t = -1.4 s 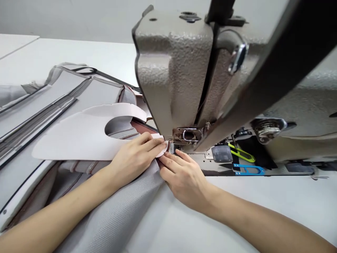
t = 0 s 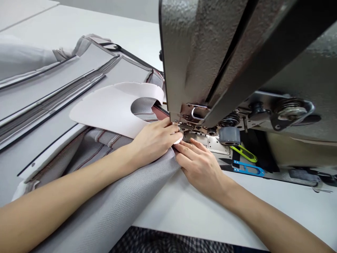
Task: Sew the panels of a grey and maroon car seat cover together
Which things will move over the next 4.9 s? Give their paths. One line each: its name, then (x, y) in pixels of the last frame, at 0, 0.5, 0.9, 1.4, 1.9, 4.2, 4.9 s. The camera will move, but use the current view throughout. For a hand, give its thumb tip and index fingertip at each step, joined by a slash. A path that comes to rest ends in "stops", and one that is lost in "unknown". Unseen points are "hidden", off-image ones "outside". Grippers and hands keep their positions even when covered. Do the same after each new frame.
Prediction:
curved maroon panel with white backing: (116, 110) (120, 109) (120, 109) (121, 112) (123, 110) (142, 131) (124, 129)
grey and maroon car seat cover: (79, 144) (80, 143) (77, 144) (82, 145) (78, 149) (81, 111) (74, 111)
left hand: (174, 135)/(178, 140) (169, 136)/(175, 141) (173, 137)/(179, 140) (172, 143)/(179, 147) (174, 137)/(178, 141) (106, 154)/(125, 141) (169, 145)/(173, 152)
right hand: (184, 157)/(178, 162) (184, 156)/(178, 161) (184, 160)/(176, 162) (189, 162)/(182, 165) (187, 156)/(183, 158) (184, 158)/(183, 164) (183, 155)/(181, 156)

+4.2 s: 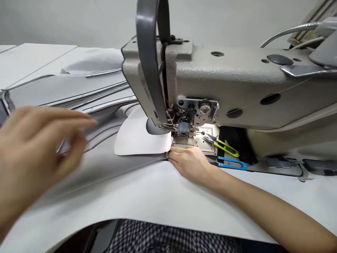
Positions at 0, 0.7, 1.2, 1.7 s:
curved maroon panel with white backing: (137, 137) (122, 135) (128, 134) (142, 151)
grey and maroon car seat cover: (90, 123) (85, 123) (71, 124) outside
left hand: (107, 155)/(122, 145) (159, 146)/(163, 152) (162, 150)/(166, 151) (129, 88)/(127, 95)
right hand: (173, 157)/(173, 163) (173, 155)/(172, 156) (178, 150)/(176, 152) (143, 190)/(138, 188)

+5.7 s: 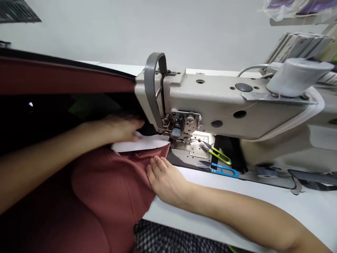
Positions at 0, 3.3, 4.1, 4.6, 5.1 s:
curved maroon panel with white backing: (141, 144) (145, 140) (154, 138) (153, 131) (152, 130)
grey and maroon car seat cover: (79, 162) (101, 150) (99, 151) (103, 152) (98, 181)
left hand: (135, 139)/(139, 131) (163, 152)/(167, 155) (166, 155)/(167, 159) (163, 149)/(169, 149) (166, 150)/(169, 152)
right hand: (151, 180)/(148, 165) (161, 173)/(159, 167) (160, 175)/(158, 174) (157, 172)/(155, 170) (156, 185)/(155, 183)

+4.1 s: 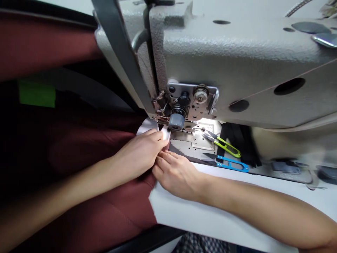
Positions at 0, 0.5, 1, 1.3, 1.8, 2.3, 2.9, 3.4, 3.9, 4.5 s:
curved maroon panel with white backing: (148, 126) (147, 118) (146, 116) (140, 123) (140, 114) (142, 115) (157, 129) (144, 115) (141, 112) (158, 128)
grey and maroon car seat cover: (74, 144) (81, 145) (75, 182) (85, 163) (88, 173) (86, 174) (88, 173) (88, 168) (93, 165) (91, 162)
left hand: (165, 146)/(166, 151) (161, 139)/(168, 139) (164, 141)/(168, 143) (162, 147)/(166, 150) (164, 136)/(167, 140) (163, 136)/(163, 142) (160, 129)/(166, 132) (166, 132)/(162, 137) (166, 130)/(161, 135) (159, 126)/(164, 130)
right hand: (157, 170)/(156, 168) (154, 167)/(152, 164) (153, 181)/(151, 179) (152, 190)/(152, 183) (164, 169)/(159, 162) (164, 167)/(158, 158) (168, 164)/(160, 157) (169, 160)/(162, 151) (164, 165)/(160, 160) (166, 162)/(163, 157)

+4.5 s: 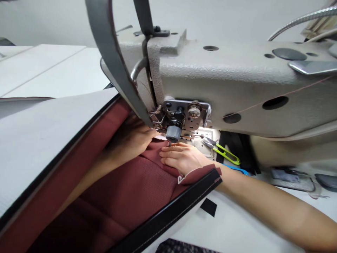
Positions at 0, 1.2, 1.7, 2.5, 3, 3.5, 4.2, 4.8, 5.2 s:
curved maroon panel with white backing: (158, 136) (145, 127) (146, 125) (142, 124) (160, 136) (158, 138) (165, 141) (157, 138) (163, 142)
grey and maroon car seat cover: (92, 172) (91, 168) (86, 170) (57, 142) (81, 131) (89, 125) (90, 125) (92, 109) (83, 116)
left hand: (158, 135)/(163, 138) (159, 145)/(163, 149) (163, 145)/(163, 147) (140, 138)/(140, 133) (149, 135)/(159, 137) (151, 139)/(161, 139) (160, 144)/(163, 148) (152, 135)/(160, 138) (156, 147)/(161, 153)

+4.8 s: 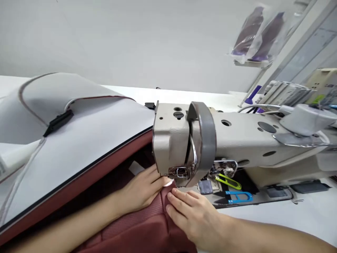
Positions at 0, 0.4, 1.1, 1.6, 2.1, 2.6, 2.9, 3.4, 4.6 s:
curved maroon panel with white backing: (167, 182) (172, 184) (172, 181) (167, 189) (173, 189) (172, 187) (171, 185) (171, 188) (172, 188)
grey and maroon car seat cover: (87, 165) (78, 180) (91, 165) (97, 160) (98, 160) (101, 155) (100, 156) (104, 150) (101, 147)
left hand: (161, 181)/(170, 182) (166, 193)/(173, 198) (164, 188)/(172, 187) (160, 191)/(172, 190) (170, 199)/(178, 197) (170, 192)/(172, 194) (169, 186)/(173, 187) (168, 194)/(176, 194) (168, 198)/(174, 200)
right hand: (176, 222)/(167, 206) (179, 225)/(168, 212) (178, 214)/(167, 200) (175, 241)/(164, 222) (172, 242)/(164, 220) (175, 233)/(164, 217) (168, 224)/(163, 203) outside/(156, 214) outside/(173, 252)

